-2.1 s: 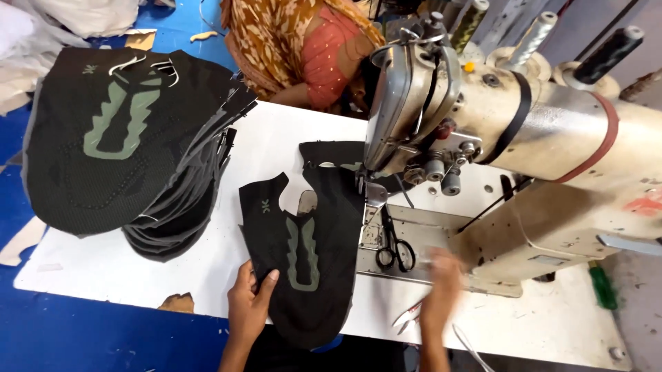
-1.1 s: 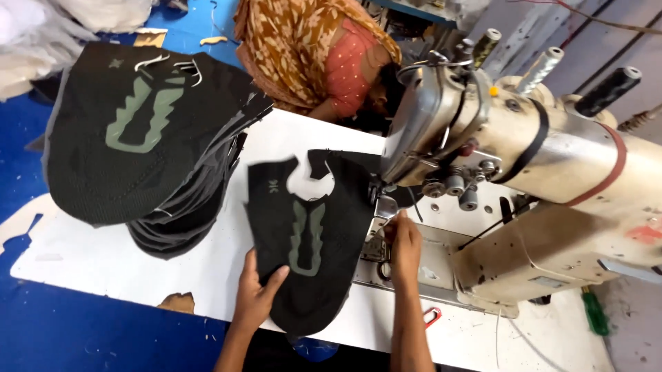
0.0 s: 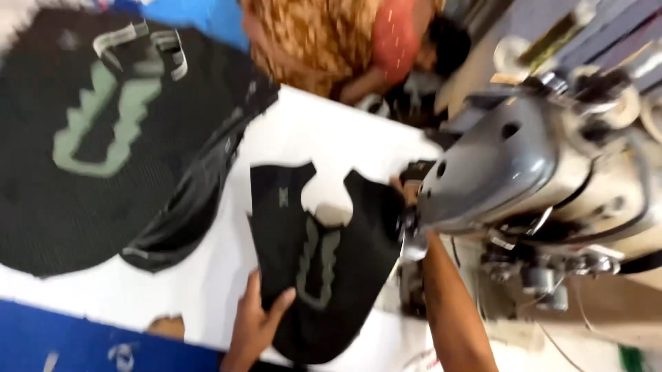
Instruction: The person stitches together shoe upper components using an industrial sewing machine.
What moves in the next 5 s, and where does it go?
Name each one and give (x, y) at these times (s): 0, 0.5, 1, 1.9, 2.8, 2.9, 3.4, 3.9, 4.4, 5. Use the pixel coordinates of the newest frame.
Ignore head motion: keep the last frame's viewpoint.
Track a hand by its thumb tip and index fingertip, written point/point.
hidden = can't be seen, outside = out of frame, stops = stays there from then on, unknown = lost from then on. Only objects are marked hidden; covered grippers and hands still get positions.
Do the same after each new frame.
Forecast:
black shoe upper with green trim: (418, 174) (412, 165) (516, 262) stops
black shoe upper with green trim: (319, 263) (325, 264) (308, 275) (305, 272) (340, 199) (338, 192) (310, 167) (267, 281) (317, 262) (332, 245)
left hand: (292, 295)/(275, 268) (298, 292)/(280, 262) (287, 317)/(258, 274) (282, 330)/(279, 304) (333, 238)/(326, 213) (335, 231)/(327, 208) (337, 247)/(333, 226) (367, 314)/(360, 287) outside/(353, 348) (338, 317)/(342, 295)
right hand: (402, 201)/(402, 195) (403, 203)/(402, 197) (394, 278)/(374, 285) (385, 281)/(384, 301) (389, 274)/(382, 296) (389, 271)/(379, 294) (385, 270)/(372, 288) (380, 269)/(379, 295) (376, 273)/(393, 302) (370, 278)/(361, 292)

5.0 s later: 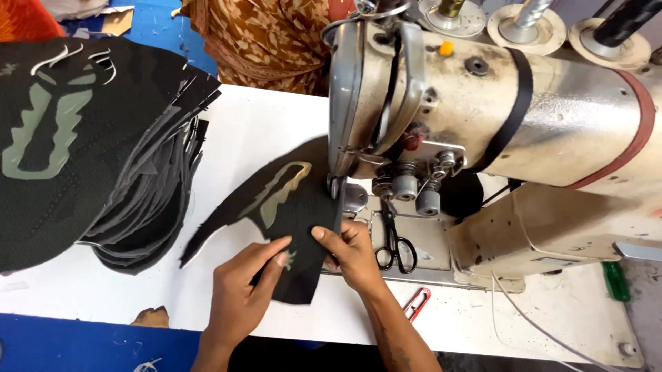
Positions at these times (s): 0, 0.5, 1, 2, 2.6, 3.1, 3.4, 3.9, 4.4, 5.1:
black shoe upper with green trim: (284, 202) (300, 194) (302, 168) stops
black shoe upper with green trim: (43, 136) (43, 136) (43, 136) (43, 136) (78, 130) (46, 104) (176, 277) (264, 322) (258, 309) (261, 294)
black scissors: (393, 244) (393, 244) (393, 244) (393, 244) (393, 244) (399, 246) (383, 261) (389, 259) stops
left hand: (283, 256)/(286, 237) (299, 208)/(302, 190) (303, 164)/(299, 144) (259, 257)/(257, 250) (34, 162)/outside (37, 128)/outside (92, 326)/(97, 288) (224, 345)/(218, 325) (199, 343)/(207, 318) (229, 330)/(203, 288)
right hand: (320, 227)/(315, 241) (323, 223)/(311, 237) (329, 217)/(318, 241) unknown

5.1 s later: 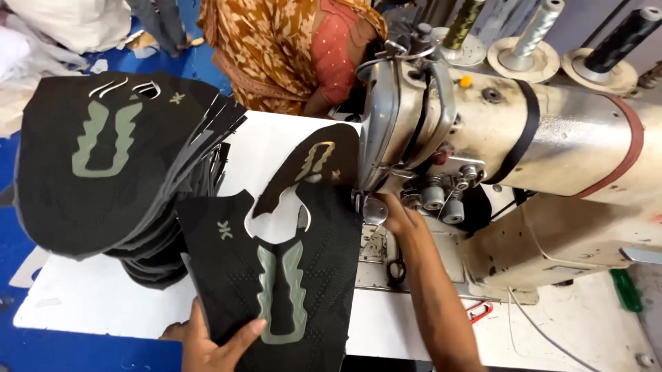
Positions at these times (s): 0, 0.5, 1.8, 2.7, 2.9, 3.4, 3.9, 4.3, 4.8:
black shoe upper with green trim: (281, 291) (286, 301) (290, 221) (289, 161) (284, 159) (238, 208) (261, 252) (294, 239) (293, 196)
black scissors: (395, 258) (409, 253) (402, 256) stops
left hand: (256, 322)/(230, 283) (264, 324)/(243, 282) (273, 249)/(264, 222) (282, 184)/(268, 159) (281, 184)/(266, 161) (296, 250)/(286, 237) (345, 293)/(332, 265) (277, 323)/(279, 297) (314, 259)/(298, 229)
right hand: (384, 188)/(368, 194) (393, 223)/(379, 240) (341, 242)/(333, 258) (344, 243)/(340, 259) (346, 242)/(335, 256) (355, 236)/(335, 245) (338, 243)/(328, 245) (345, 244)/(336, 244) (337, 247)/(334, 259)

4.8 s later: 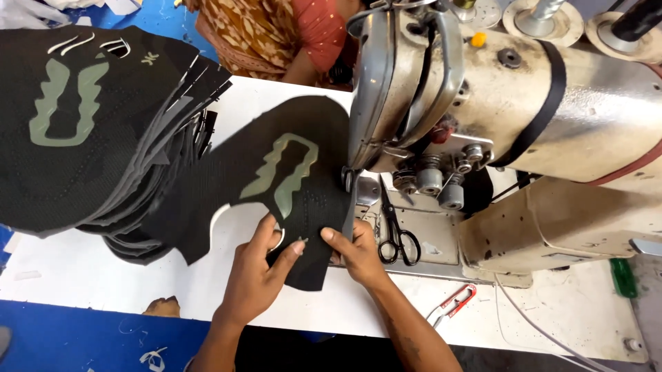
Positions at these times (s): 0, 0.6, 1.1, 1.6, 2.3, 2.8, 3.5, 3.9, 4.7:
black shoe upper with green trim: (281, 176) (284, 156) (301, 160) (309, 164) stops
black shoe upper with green trim: (67, 109) (67, 109) (67, 109) (84, 124) (66, 136) (258, 321) (253, 317) (270, 294) (279, 278)
left hand: (300, 243)/(285, 211) (307, 196)/(289, 169) (309, 162)/(291, 144) (58, 116)/outside (17, 144)/outside (208, 336)/(189, 307) (200, 334)/(191, 308) (219, 320)/(213, 300) (260, 349)/(264, 303)
right hand: (327, 230)/(324, 242) (332, 224)/(322, 236) (318, 232)/(319, 246) (266, 298)/(285, 302) (277, 281)/(284, 282) (342, 252)/(322, 237) (340, 236)/(318, 252) (339, 237)/(332, 258) (359, 206)/(340, 203)

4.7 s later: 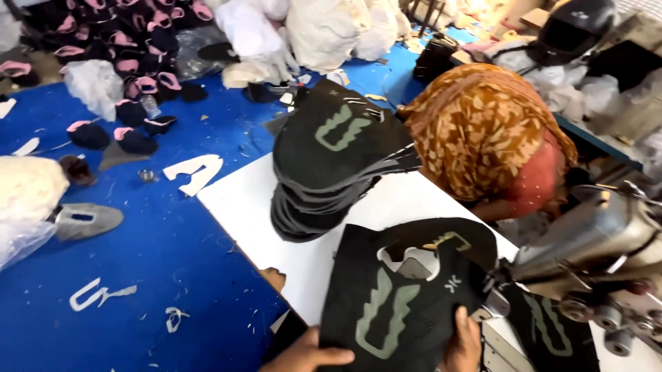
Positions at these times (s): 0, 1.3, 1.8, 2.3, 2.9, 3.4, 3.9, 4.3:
black shoe upper with green trim: (386, 310) (376, 305) (373, 317) (332, 317) (368, 303) (395, 281) (425, 258) (435, 241)
left hand: (343, 352)/(353, 323) (332, 354)/(341, 326) (329, 365)/(337, 336) (267, 347)/(263, 319) (317, 340)/(321, 320) (356, 314)/(356, 304) (394, 289)/(391, 288) (412, 271)/(408, 271)
right hand: (461, 308)/(441, 296) (491, 277)/(485, 271) (469, 336)/(439, 320) (476, 370)/(405, 311) outside/(430, 310) outside/(410, 323) outside/(420, 322) (448, 360)/(414, 316)

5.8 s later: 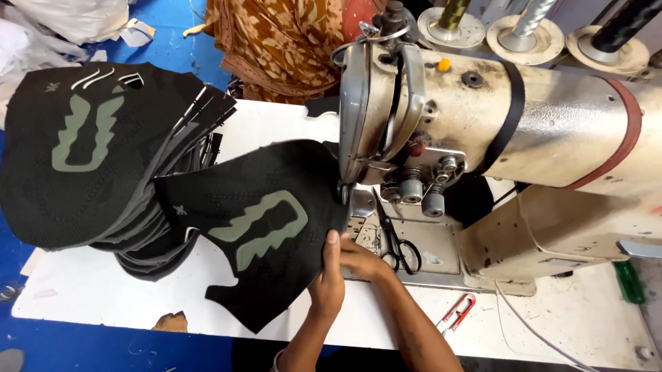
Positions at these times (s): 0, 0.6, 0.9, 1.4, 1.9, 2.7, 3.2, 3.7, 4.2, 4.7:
black shoe upper with green trim: (261, 229) (277, 207) (273, 219) (290, 210) (313, 201) (315, 177) (318, 169) stops
black shoe upper with green trim: (87, 137) (87, 137) (87, 137) (87, 137) (87, 137) (87, 137) (87, 137) (87, 137) (119, 119) (175, 246)
left hand: (334, 238)/(339, 229) (290, 292)/(252, 263) (283, 289)/(255, 258) (305, 282)/(280, 255) (312, 232)/(311, 216) (318, 179)/(311, 159) (294, 274)/(287, 263) (252, 238)/(246, 240) (105, 122)/(23, 117) (124, 284)/(60, 248)
right hand: (328, 257)/(320, 256) (365, 294)/(307, 251) (357, 287)/(310, 260) (359, 290)/(316, 252) (355, 284)/(325, 277) (314, 313)/(330, 300) (315, 295)/(322, 294) (314, 277)/(312, 278) (305, 284)/(306, 286) (339, 297)/(311, 279)

